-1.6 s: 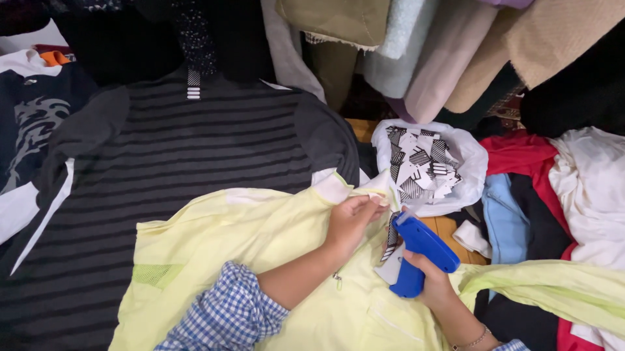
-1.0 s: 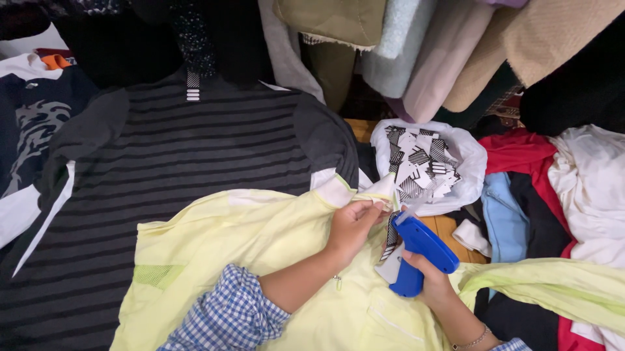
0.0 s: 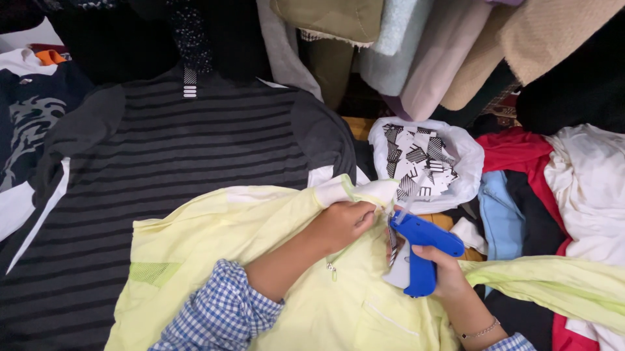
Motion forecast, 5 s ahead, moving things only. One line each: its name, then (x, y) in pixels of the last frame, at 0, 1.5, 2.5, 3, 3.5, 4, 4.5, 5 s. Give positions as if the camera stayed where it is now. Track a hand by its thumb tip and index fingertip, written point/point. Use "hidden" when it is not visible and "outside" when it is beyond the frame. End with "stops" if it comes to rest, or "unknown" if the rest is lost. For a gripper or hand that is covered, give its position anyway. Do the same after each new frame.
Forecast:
blue tagging gun: (422, 243) (417, 243) (418, 247) (415, 243) (416, 247) (411, 248) stops
black and white striped tag: (392, 244) (372, 242) (375, 244) (376, 246) (378, 252) (374, 254) stops
left hand: (369, 215)/(367, 218) (369, 224)/(367, 222) (366, 240)/(376, 233) (359, 228)/(375, 224) (359, 232)/(380, 228) (372, 235)/(377, 231) stops
right hand: (415, 249)/(399, 213) (408, 248)/(394, 242) (412, 252)/(398, 253) (410, 252)/(394, 252) (406, 259)/(395, 261) (400, 258)/(390, 268) stops

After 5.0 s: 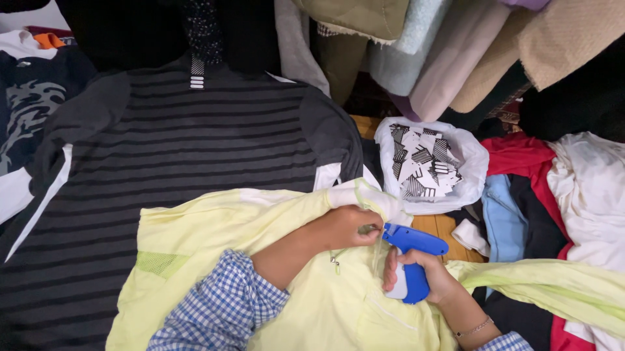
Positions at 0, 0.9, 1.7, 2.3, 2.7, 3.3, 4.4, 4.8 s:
blue tagging gun: (413, 249) (413, 249) (413, 247) (415, 244) (418, 242) (420, 240) stops
right hand: (400, 259)/(394, 270) (395, 258)/(400, 276) (399, 254)/(397, 266) (404, 250)/(393, 260) (406, 247)/(395, 258) (408, 245)/(397, 257) (411, 244)/(399, 255) (412, 242)/(400, 253)

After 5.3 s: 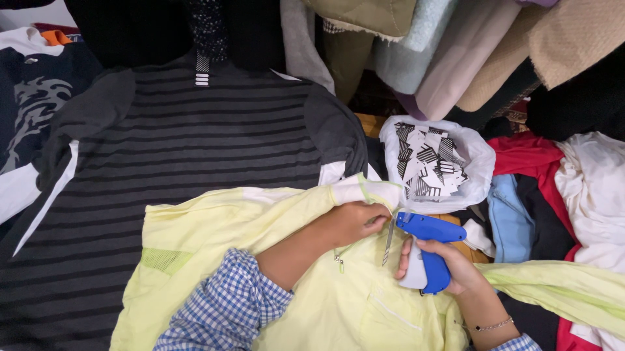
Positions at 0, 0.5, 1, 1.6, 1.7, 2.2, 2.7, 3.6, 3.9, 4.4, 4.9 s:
blue tagging gun: (430, 238) (431, 238) (427, 240) (428, 241) (428, 240) (427, 240) (431, 240) (442, 236) (462, 229) (543, 231) (537, 212)
pale yellow zip-neck shirt: (324, 294) (324, 295) (324, 294) (324, 294) (324, 294) (324, 294) (324, 293) (323, 294) (338, 304) stops
black and white striped tag: (389, 242) (389, 240) (387, 238) (387, 238) (387, 237) (386, 235) (386, 234) (384, 218) stops
left hand: (382, 221)/(388, 218) (382, 219)/(387, 217) (381, 217)/(385, 215) (380, 217)/(386, 215) (380, 217)/(385, 216) (380, 215)/(383, 213) (378, 211)/(383, 212) (370, 198)/(371, 193) (390, 216)/(389, 212) (438, 234)/(439, 224) (462, 210)/(461, 199)
right hand: (417, 241)/(406, 253) (420, 241)/(404, 249) (417, 245)/(401, 236) (418, 245)/(404, 238) (419, 244)/(404, 238) (415, 243)/(405, 237) (419, 241)/(405, 236) (428, 240)/(413, 231) (432, 231)/(417, 221) (457, 221)/(458, 190) (465, 199)/(489, 165)

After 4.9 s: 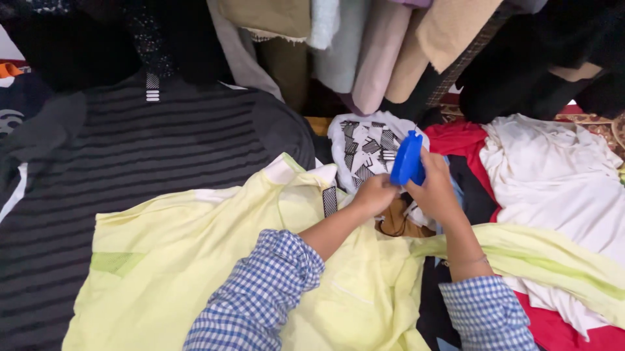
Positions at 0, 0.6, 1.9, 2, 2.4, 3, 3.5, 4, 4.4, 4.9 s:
blue tagging gun: (407, 162) (390, 163) (339, 174) stops
pale yellow zip-neck shirt: (305, 299) (305, 299) (277, 286) (283, 283) (286, 276) (278, 277) (279, 315) (279, 308) (280, 309) (273, 265)
black and white striped tag: (330, 202) (330, 202) (330, 202) (330, 202) (312, 199) (275, 179) stops
left hand: (401, 190)/(402, 181) (379, 189)/(370, 167) (264, 160)/(264, 165) (267, 163)/(268, 173) (235, 154)/(237, 145) (256, 179)/(255, 157) (265, 290)/(275, 274) (272, 283)/(275, 276) (268, 277)/(269, 280) (269, 284)/(277, 288)
right hand: (401, 179)/(417, 147) (387, 179)/(407, 150) (341, 198)/(347, 183) (341, 204)/(347, 183) (356, 159)/(357, 158) (331, 171)/(327, 161) (272, 250)/(281, 250) (282, 250)/(284, 251) (283, 239)/(284, 245) (297, 219)/(294, 224)

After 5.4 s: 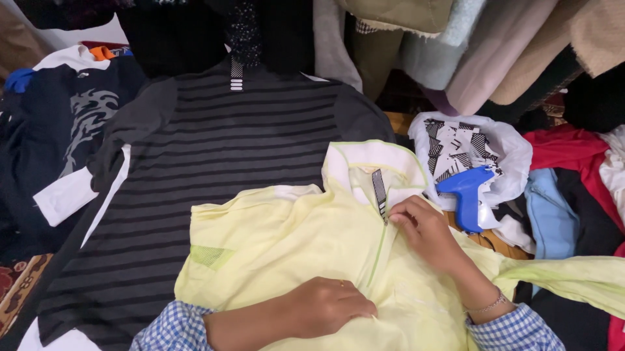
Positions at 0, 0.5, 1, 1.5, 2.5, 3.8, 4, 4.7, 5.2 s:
left hand: (365, 305)/(373, 311) (366, 312)/(373, 319) (363, 310)/(373, 321) (366, 312)/(373, 321) (369, 322)/(375, 330) (332, 196)/(337, 191) (332, 196)/(337, 195) (294, 170)/(293, 188) (283, 174)/(289, 164)
right hand: (394, 216)/(390, 218) (403, 208)/(399, 209) (408, 204)/(405, 206) (414, 199)/(409, 201) (429, 189)/(425, 191) (425, 218)/(424, 206) (407, 211)/(413, 194) (424, 201)/(422, 189) (443, 189)/(445, 179)

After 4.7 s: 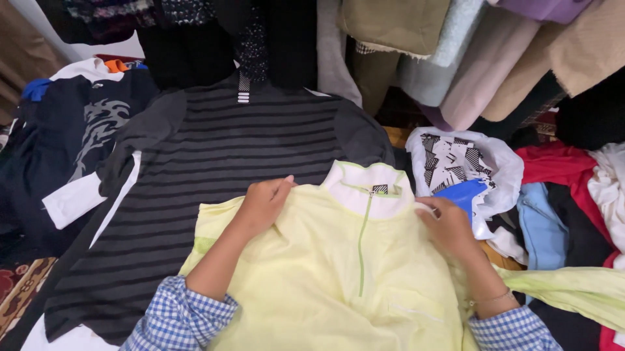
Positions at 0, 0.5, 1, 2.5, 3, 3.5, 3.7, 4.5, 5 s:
left hand: (294, 178)/(293, 195) (283, 182)/(290, 172) (323, 195)/(321, 191) (310, 184)/(309, 178) (303, 182)/(306, 186) (304, 198)/(304, 196) (300, 187)/(303, 181) (291, 197)/(283, 203) (279, 197)/(276, 197)
right hand: (418, 211)/(417, 200) (436, 199)/(438, 190) (401, 219)/(410, 197) (422, 194)/(420, 188) (417, 202)/(414, 209) (410, 212)/(417, 206) (412, 207)/(421, 196) (421, 209)/(421, 201) (422, 207)/(422, 197)

